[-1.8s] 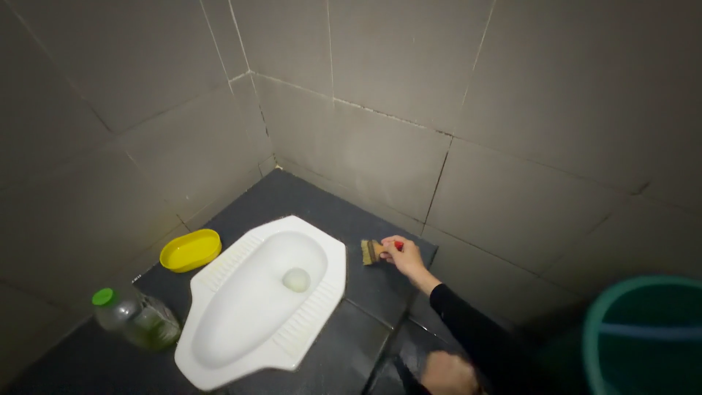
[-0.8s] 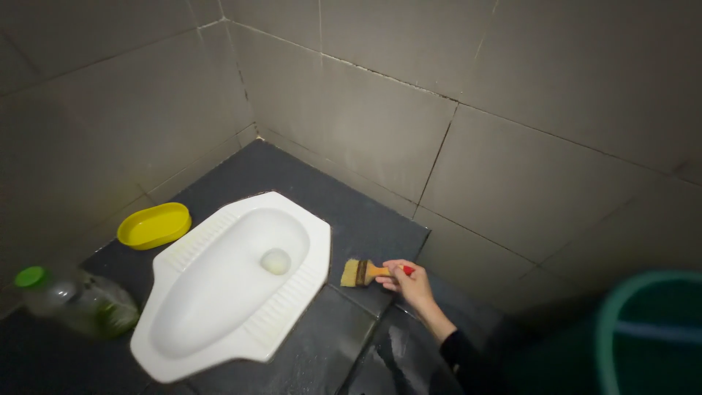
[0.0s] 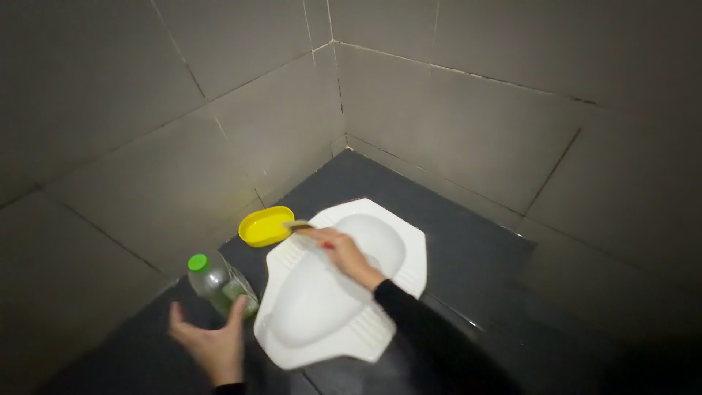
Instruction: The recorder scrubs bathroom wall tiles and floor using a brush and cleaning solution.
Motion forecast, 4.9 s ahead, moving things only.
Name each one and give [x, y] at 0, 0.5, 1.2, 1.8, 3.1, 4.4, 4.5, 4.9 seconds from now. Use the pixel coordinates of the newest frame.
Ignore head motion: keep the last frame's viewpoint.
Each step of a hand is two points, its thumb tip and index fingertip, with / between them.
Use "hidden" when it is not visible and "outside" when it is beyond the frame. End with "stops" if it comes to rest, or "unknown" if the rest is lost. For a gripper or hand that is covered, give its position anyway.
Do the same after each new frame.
wooden paintbrush with red tip: [307, 232] [302, 211] [420, 202] [521, 265] [520, 307] [479, 288] [459, 302] [494, 321]
yellow oval dish: [267, 226] [285, 208] [404, 189] [488, 247] [480, 249] stops
clear bottle of green soap: [223, 286] [218, 284] [217, 281] [428, 296] [434, 305] [396, 308] [399, 307] [409, 308]
green bottle cap: [197, 263] [196, 264] [195, 261] [431, 267] [448, 283] [399, 285] [402, 284] [414, 287]
left hand: [236, 300]/[175, 306] [252, 289]/[188, 284] [243, 279]/[196, 280] [449, 311]/[415, 275] [463, 331]/[429, 289] [426, 330]/[387, 296] [428, 330]/[388, 294] [437, 331]/[399, 294]
right hand: [328, 247]/[311, 232] [308, 222]/[296, 213] [422, 210]/[411, 199] [527, 277]/[504, 267] [530, 297]/[520, 302] [484, 284]/[476, 288] [481, 287]/[472, 289] [517, 302]/[506, 305]

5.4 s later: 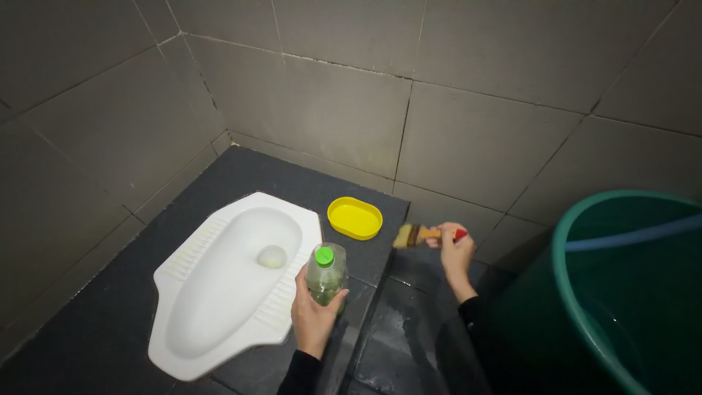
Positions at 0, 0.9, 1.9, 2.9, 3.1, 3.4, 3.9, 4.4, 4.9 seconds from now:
wooden paintbrush with red tip: [424, 235] [373, 235] [317, 313] [360, 305] [358, 311] stops
yellow oval dish: [354, 217] [351, 234] stops
clear bottle of green soap: [327, 275] [293, 274] [221, 275] [305, 246] [311, 243] [317, 246] [316, 247] [316, 246] [285, 258]
green bottle cap: [325, 256] [284, 240] [211, 235] [316, 214] [324, 212] [335, 217] [334, 222] [341, 215] [400, 215]
left hand: [345, 291]/[309, 264] [312, 284]/[280, 267] [244, 288]/[196, 271] [317, 267]/[285, 236] [321, 265]/[292, 232] [321, 273]/[300, 233] [318, 274]/[301, 232] [318, 271]/[303, 231] [306, 267]/[295, 230]
right hand: [441, 226]/[432, 228] [386, 242]/[382, 235] [300, 339]/[291, 332] [381, 317]/[388, 307] [380, 320]/[387, 305] [399, 257]/[401, 250] [329, 212]/[339, 214] [347, 221]/[339, 209] [398, 223]/[396, 210]

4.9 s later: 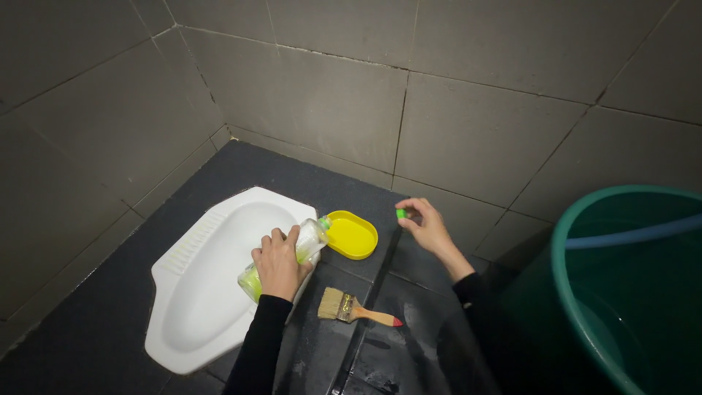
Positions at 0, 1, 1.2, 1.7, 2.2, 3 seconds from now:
clear bottle of green soap: [285, 258] [287, 256] [288, 256] [297, 254] [326, 236] [328, 236]
green bottle cap: [401, 213] [410, 245] [409, 245] [385, 232] [346, 207] [350, 208]
left hand: [307, 266]/[295, 229] [301, 256]/[303, 227] [302, 252]/[305, 228] [313, 265]/[302, 228] [328, 262]/[309, 224] [330, 262]/[315, 221]
right hand: [400, 221]/[397, 208] [410, 253]/[408, 240] [408, 253]/[406, 241] [387, 242]/[385, 223] [352, 215]/[343, 198] [355, 210]/[356, 195]

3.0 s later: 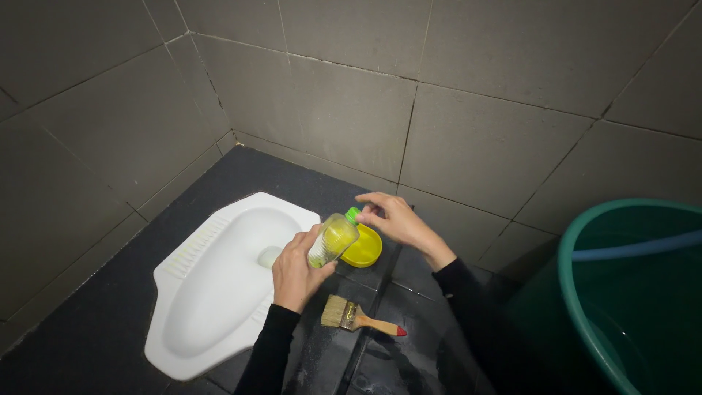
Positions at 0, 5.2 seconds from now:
clear bottle of green soap: [331, 240] [86, 360]
green bottle cap: [353, 214] outside
right hand: [358, 216]/[359, 202] [398, 328]/[408, 309]

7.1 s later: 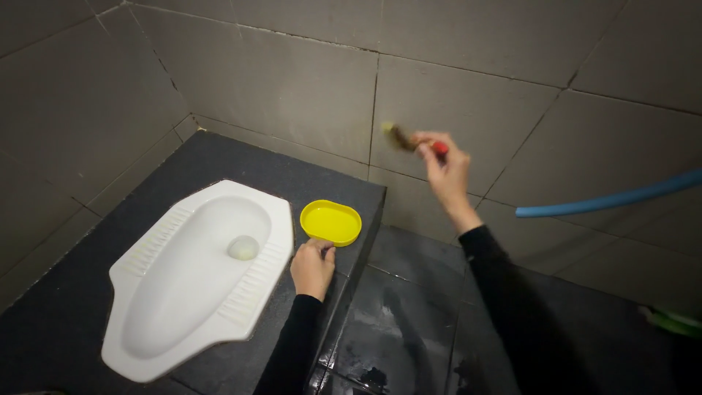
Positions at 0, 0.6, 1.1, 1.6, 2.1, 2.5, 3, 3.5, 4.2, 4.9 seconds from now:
wooden paintbrush with red tip: [412, 142] [422, 130] [399, 152] [461, 132] [404, 120] [385, 169] [377, 150] [412, 151] [522, 108] [407, 167]
left hand: [332, 250]/[330, 245] [345, 243]/[343, 238] [348, 240]/[345, 235] [346, 244]/[344, 240] [348, 249]/[345, 245] [351, 250]/[349, 245] [350, 251]/[348, 246] [351, 250]/[349, 246] [356, 251]/[354, 247] [344, 255]/[342, 251]
right hand: [420, 146]/[418, 138] [437, 133]/[434, 126] [415, 155]/[411, 149] [478, 145]/[475, 140] [416, 144]/[414, 136] [390, 178]/[386, 170] [385, 164]/[384, 155] [427, 155]/[423, 148] [533, 130]/[534, 120] [416, 159]/[415, 158]

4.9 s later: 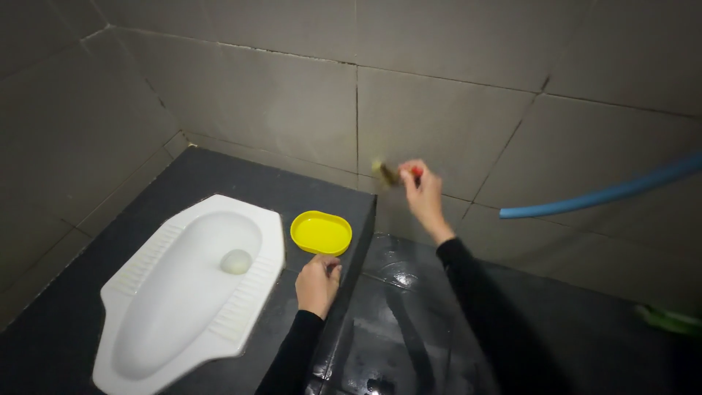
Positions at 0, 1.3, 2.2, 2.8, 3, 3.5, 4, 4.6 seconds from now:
wooden paintbrush with red tip: [396, 174] [503, 177] [465, 209] [466, 182] [463, 218] [491, 207] [437, 211] [392, 190]
left hand: [337, 265]/[335, 261] [338, 267]/[336, 262] [343, 270]/[341, 264] [340, 270]/[337, 264] [341, 269]/[338, 263] [338, 271]/[336, 265] [339, 272]/[337, 267] [324, 274]/[323, 269]
right hand: [405, 167]/[404, 165] [527, 171]/[522, 168] [476, 216]/[469, 204] [481, 200]/[480, 199] [481, 223]/[478, 223] [515, 216]/[515, 212] [450, 225]/[444, 214] [405, 207]/[401, 198]

